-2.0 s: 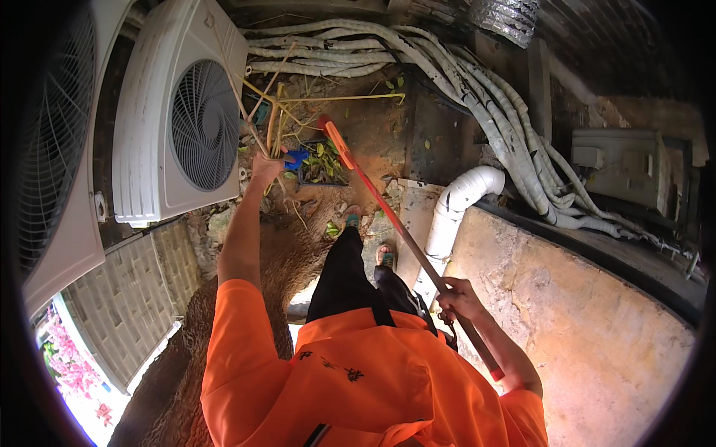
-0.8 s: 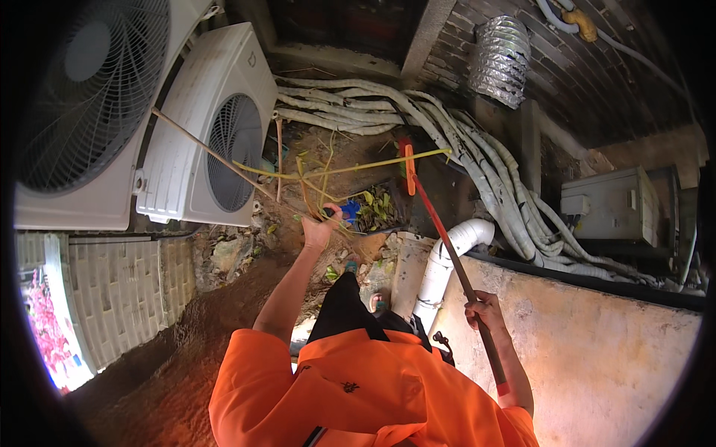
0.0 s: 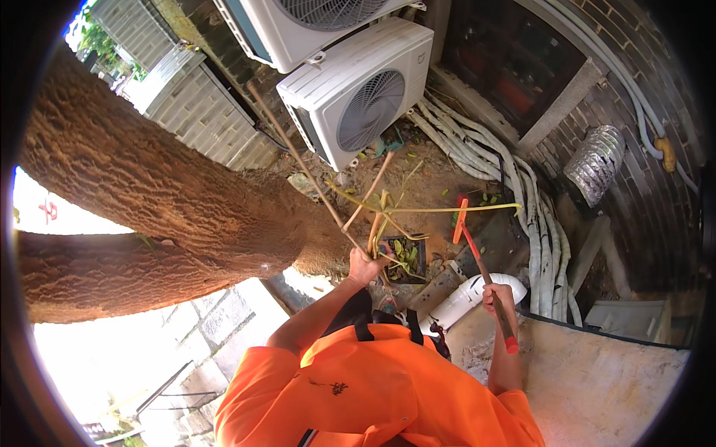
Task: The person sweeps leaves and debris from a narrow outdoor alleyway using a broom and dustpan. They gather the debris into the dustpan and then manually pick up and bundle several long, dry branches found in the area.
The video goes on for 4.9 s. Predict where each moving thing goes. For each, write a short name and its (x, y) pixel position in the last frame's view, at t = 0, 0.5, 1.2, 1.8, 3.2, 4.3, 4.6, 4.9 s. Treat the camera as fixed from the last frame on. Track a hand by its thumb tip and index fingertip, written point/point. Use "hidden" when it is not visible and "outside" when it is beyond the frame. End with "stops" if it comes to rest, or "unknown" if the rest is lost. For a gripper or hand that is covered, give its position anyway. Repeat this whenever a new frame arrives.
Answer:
red broom with long handle: (481, 266) (466, 262) (394, 211) (453, 100) (431, 293) (362, 307) (349, 313) (349, 314)
black dustpan with blue-wrapped handle: (401, 259) (392, 279) (378, 282) (376, 283) (330, 318) (251, 336) (235, 339) (222, 346)
bundle of long dry branches: (367, 218) (336, 273) (339, 262) (339, 278) (291, 317) (203, 365) (196, 367) (184, 382)
left hand: (391, 255)/(387, 252) (371, 299)/(368, 293) (369, 297)/(365, 292) (368, 308)/(363, 302) (318, 347)/(317, 337) (240, 364)/(237, 362) (226, 361)/(224, 360) (210, 369)/(209, 368)
right hand: (486, 285)/(491, 291) (467, 290)/(469, 294) (436, 316)/(440, 276) (474, 125)/(467, 112) (430, 311)/(430, 307) (393, 339)/(400, 318) (383, 338)/(386, 324) (389, 343)/(391, 333)

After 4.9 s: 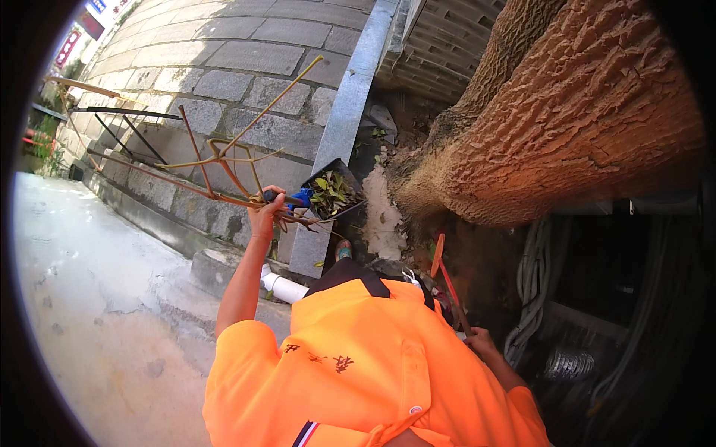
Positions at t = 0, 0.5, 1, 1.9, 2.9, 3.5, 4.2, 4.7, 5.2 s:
red broom with long handle: (452, 293) (433, 255) (419, 233) (387, 188) (343, 41) (336, 47) (324, 43) (324, 52) (327, 34)
black dustpan with blue-wrapped handle: (328, 192) (288, 179) (280, 127) (296, 67) (293, 22) (314, 9) (318, 13) (320, 17) (321, 22)
bundle of long dry branches: (222, 168) (192, 172) (193, 109) (230, 31) outside outside outside outside outside
left hand: (281, 195)/(280, 192) (251, 184)/(247, 182) (245, 127)/(242, 126) (260, 52)/(256, 53) (265, 14)/(263, 12) (307, 1)/outside (308, 1)/(307, 1) (314, 3)/(312, 3) (308, 3)/(304, 3)
right hand: (464, 341)/(464, 334) (468, 321)/(469, 315) (429, 233)/(431, 232) (362, 207)/(366, 212) (345, 78)/(348, 81) (329, 76)/(330, 80) (307, 72)/(307, 75) (308, 83)/(308, 85) (301, 64)/(299, 68)

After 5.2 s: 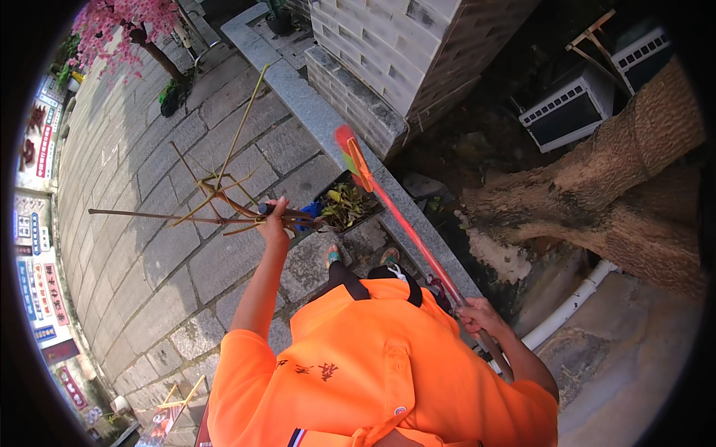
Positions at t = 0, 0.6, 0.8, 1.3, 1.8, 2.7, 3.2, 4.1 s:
red broom with long handle: (421, 244) (421, 233) (436, 241) (492, 239) (443, 223) (466, 202) (471, 195) (471, 195)
black dustpan with blue-wrapped handle: (339, 207) (326, 217) (320, 228) (316, 227) (310, 212) (317, 182) (325, 181) (310, 193)
bundle of long dry branches: (222, 199) (179, 251) (170, 262) (172, 256) (164, 259) (171, 258) (172, 264) (175, 285)
clear plastic bottle with blue cap: outside outside outside outside outside outside outside (485, 182)
left hand: (282, 199)/(276, 204) (229, 234)/(228, 239) (223, 246)/(222, 250) (222, 237)/(221, 242) (211, 233)/(211, 240) (212, 217)/(213, 226) (215, 222)/(219, 230) (214, 238)/(216, 246)
right hand: (460, 310)/(462, 313) (438, 262)/(442, 263) (461, 275)/(463, 272) (499, 272)/(502, 267) (436, 240)/(439, 237) (460, 174)/(458, 169) outside (475, 160)/(476, 155)

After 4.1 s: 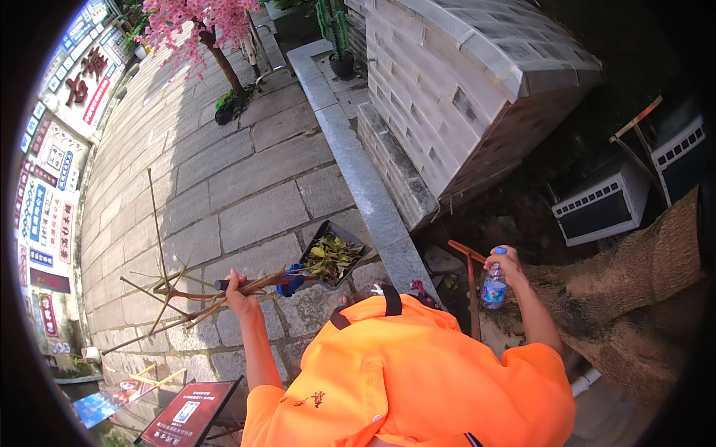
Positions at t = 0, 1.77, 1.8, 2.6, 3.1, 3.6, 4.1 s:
red broom with long handle: (473, 296) (473, 300) (474, 298) (313, 278) (212, 204) (182, 156) (172, 122)
black dustpan with blue-wrapped handle: (328, 256) (310, 257) (308, 259) (221, 285) (183, 270) (148, 224) (135, 168)
bundle of long dry branches: (186, 297) (178, 300) (180, 300) (156, 328) (134, 335) (108, 285) (98, 209)
clear plastic bottle with blue cap: (494, 282) (496, 341) (497, 340) (386, 293) (280, 235) hidden hidden
left hand: (231, 270)/(232, 278) (227, 276)/(228, 284) (227, 276)/(227, 284) (183, 302)/(182, 309) (150, 305)/(152, 310) (121, 259)/(123, 262) (112, 193)/(112, 196)
right hand: (490, 260)/(493, 254) (481, 324)/(487, 322) (480, 322)/(485, 320) (372, 333)/(373, 333) (251, 220)/(254, 221) (211, 160)/(214, 161) (189, 129)/(190, 128)

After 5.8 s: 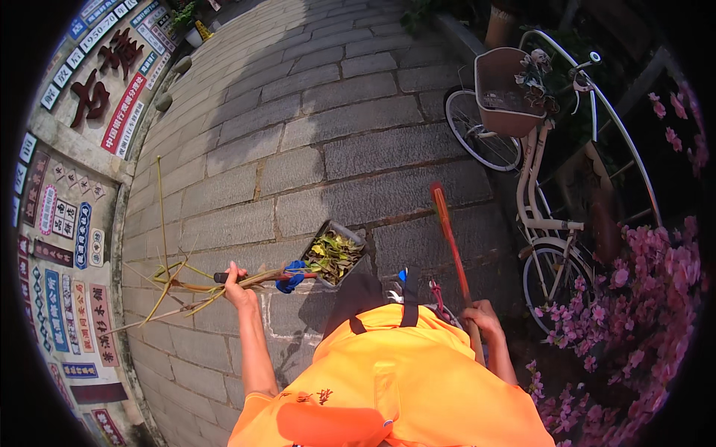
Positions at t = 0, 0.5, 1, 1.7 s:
red broom with long handle: (462, 279) (430, 130) (410, 54) (393, 12)
black dustpan with blue-wrapped handle: (330, 255) (337, 125) (343, 61) (341, 11)
bundle of long dry branches: (188, 287) (225, 126) (254, 47) (284, 4)
left hand: (230, 263)/(232, 272) (263, 120)/(262, 126) (279, 48)/(279, 52) (302, 6)/(302, 8)
right hand: (465, 314)/(466, 318) (434, 154)/(437, 160) (409, 61)/(411, 66) (393, 14)/(395, 17)

